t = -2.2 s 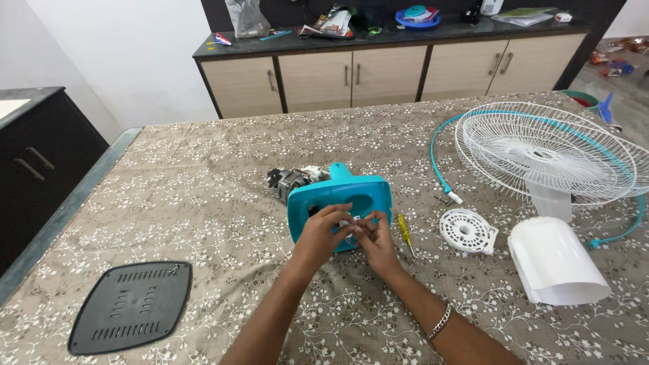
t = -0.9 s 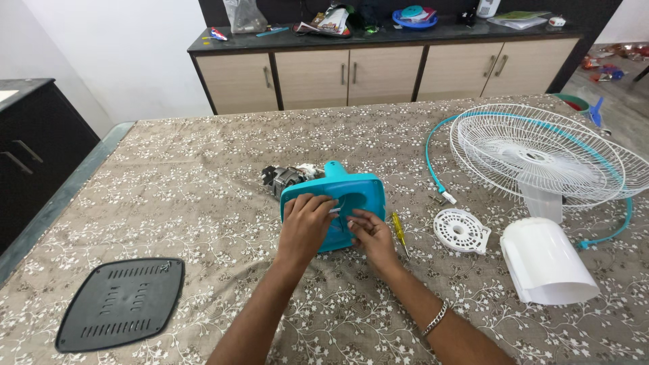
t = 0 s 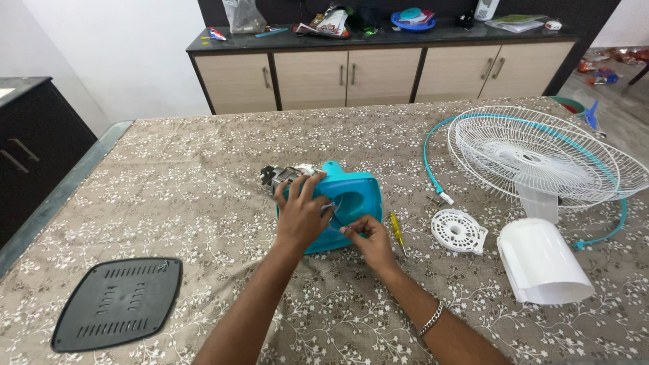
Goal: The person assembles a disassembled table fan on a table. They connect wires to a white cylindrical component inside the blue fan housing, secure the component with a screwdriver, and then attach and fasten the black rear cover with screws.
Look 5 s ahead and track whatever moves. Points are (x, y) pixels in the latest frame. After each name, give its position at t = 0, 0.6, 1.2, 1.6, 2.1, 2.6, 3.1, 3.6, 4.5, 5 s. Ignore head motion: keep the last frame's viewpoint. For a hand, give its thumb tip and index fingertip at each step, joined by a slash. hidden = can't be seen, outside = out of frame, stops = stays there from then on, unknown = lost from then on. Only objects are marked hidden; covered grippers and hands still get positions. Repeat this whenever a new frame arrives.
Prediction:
yellow screwdriver: (398, 233) (398, 233) (398, 233) (398, 233) (398, 233) (398, 233) (397, 229) (396, 226) (365, 219) (356, 225)
right hand: (345, 232)/(350, 231) (353, 220)/(350, 217) (343, 211)/(342, 208) (340, 209)/(340, 206) (340, 207)/(339, 205) (340, 206)/(344, 202) (356, 210)/(364, 217) (394, 234)/(404, 218) (359, 225)/(367, 213) (347, 228)/(355, 221)

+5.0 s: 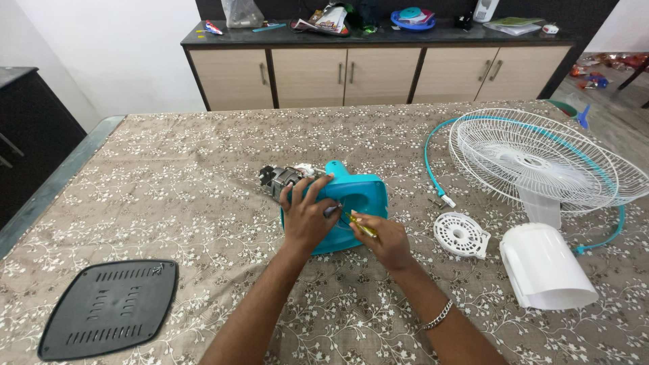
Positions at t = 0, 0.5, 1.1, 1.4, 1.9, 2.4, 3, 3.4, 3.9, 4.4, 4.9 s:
yellow screwdriver: (361, 226) (367, 221) (364, 224) (357, 216) (350, 219) stops
right hand: (352, 229)/(360, 222) (358, 225)/(368, 218) (354, 226)/(365, 221) (351, 226)/(357, 219) (348, 238)/(343, 229) (353, 238)/(348, 224) (351, 238)/(344, 229) (350, 240)/(348, 228) (350, 244)/(345, 236) (354, 244)/(344, 236) (352, 237)/(347, 226)

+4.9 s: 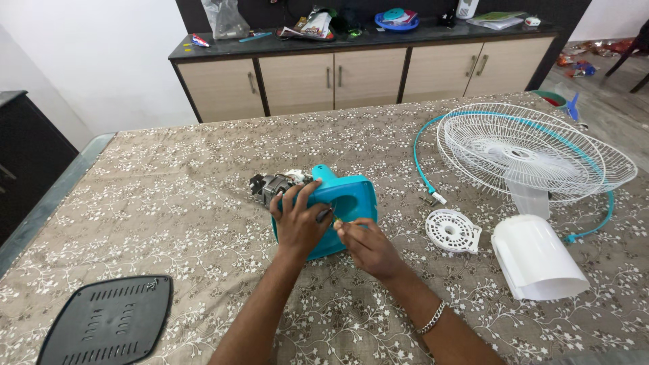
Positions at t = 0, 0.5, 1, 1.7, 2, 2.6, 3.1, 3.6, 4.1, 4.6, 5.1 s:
right hand: (343, 240)/(336, 229) (349, 237)/(345, 222) (336, 247)/(333, 235) (345, 240)/(340, 226) (341, 247)/(331, 242) (340, 243)/(339, 228) (353, 240)/(344, 228) (348, 242)/(339, 234) (341, 244)/(331, 236) (339, 245)/(329, 236) (342, 246)/(336, 239)

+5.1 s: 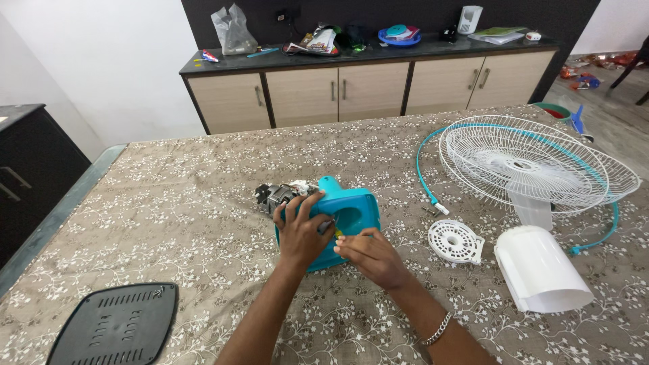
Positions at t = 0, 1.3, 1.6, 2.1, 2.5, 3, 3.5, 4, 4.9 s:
yellow screwdriver: (340, 235) (338, 234) (341, 233) (387, 225) (407, 214) (397, 231) (399, 247) stops
white round perforated plate: (454, 241) (454, 241) (454, 241) (454, 241) (454, 241) (454, 241) (454, 241) (454, 241) (443, 249)
left hand: (333, 225)/(326, 225) (333, 224)/(325, 225) (332, 225)/(326, 225) (334, 226)/(327, 220) (334, 226)/(328, 220) (336, 230)/(329, 221) (256, 221)/(258, 217) (258, 225)/(259, 223) (269, 229)/(265, 223)
right hand: (345, 257)/(338, 250) (344, 254)/(336, 250) (349, 248)/(343, 245) (390, 219)/(398, 207) (397, 215)/(401, 209) (389, 234)/(395, 223) (408, 235)/(421, 215) (421, 229)/(431, 213) (424, 220)/(440, 211)

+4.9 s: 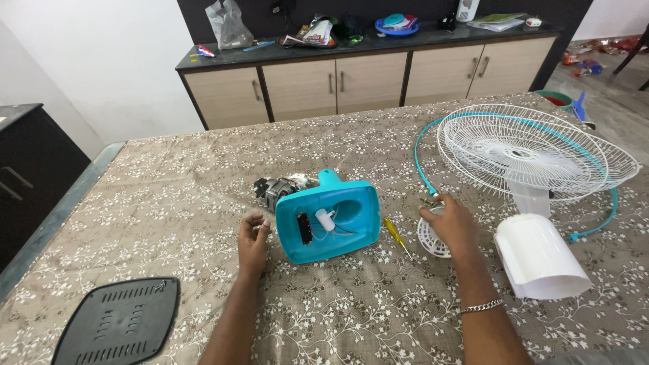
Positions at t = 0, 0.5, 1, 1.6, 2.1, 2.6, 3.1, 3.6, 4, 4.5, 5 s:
yellow screwdriver: (396, 235) (396, 235) (396, 235) (396, 235) (396, 235) (408, 225) (408, 230) (408, 240) stops
black vented cover plate: (118, 323) (118, 323) (119, 328) (133, 327) (205, 304) (237, 299) (231, 300) stops
white round perforated plate: (438, 237) (445, 247) (468, 243) stops
bunch of small screws: (159, 287) (159, 287) (159, 287) (159, 287) (159, 287) (159, 287) (269, 271) (273, 269) (269, 271) (272, 275) hidden
left hand: (267, 223)/(262, 217) (170, 254)/(154, 251) (100, 305)/(57, 314) (89, 318)/(82, 321) (168, 289)/(162, 288) (222, 270)/(211, 264) (278, 277)/(270, 265) (270, 273)/(272, 266) (265, 279)/(267, 271) (267, 285)/(269, 276) (329, 277)/(330, 264)
right hand: (420, 211)/(436, 201) (426, 218)/(440, 206) (393, 209)/(401, 213) (370, 231)/(375, 225) (394, 209)/(395, 217) (406, 231)/(410, 222) (375, 224)/(377, 219) (338, 263)/(339, 256) (323, 279)/(325, 276) (331, 248)/(323, 256) (340, 251)/(320, 258)

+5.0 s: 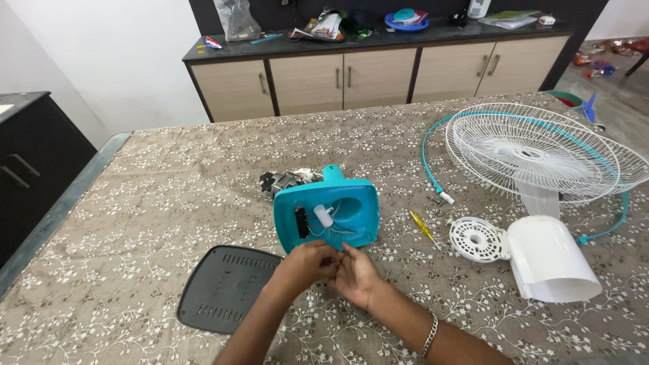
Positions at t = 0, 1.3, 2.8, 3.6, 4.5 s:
left hand: (334, 270)/(336, 257) (280, 264)/(277, 262) (247, 216)/(247, 222) (251, 218)/(250, 223) (212, 262)/(197, 257)
right hand: (345, 245)/(325, 252) (353, 237)/(336, 243) (404, 213)/(414, 224) (405, 214)/(404, 211) (360, 244)/(364, 240)

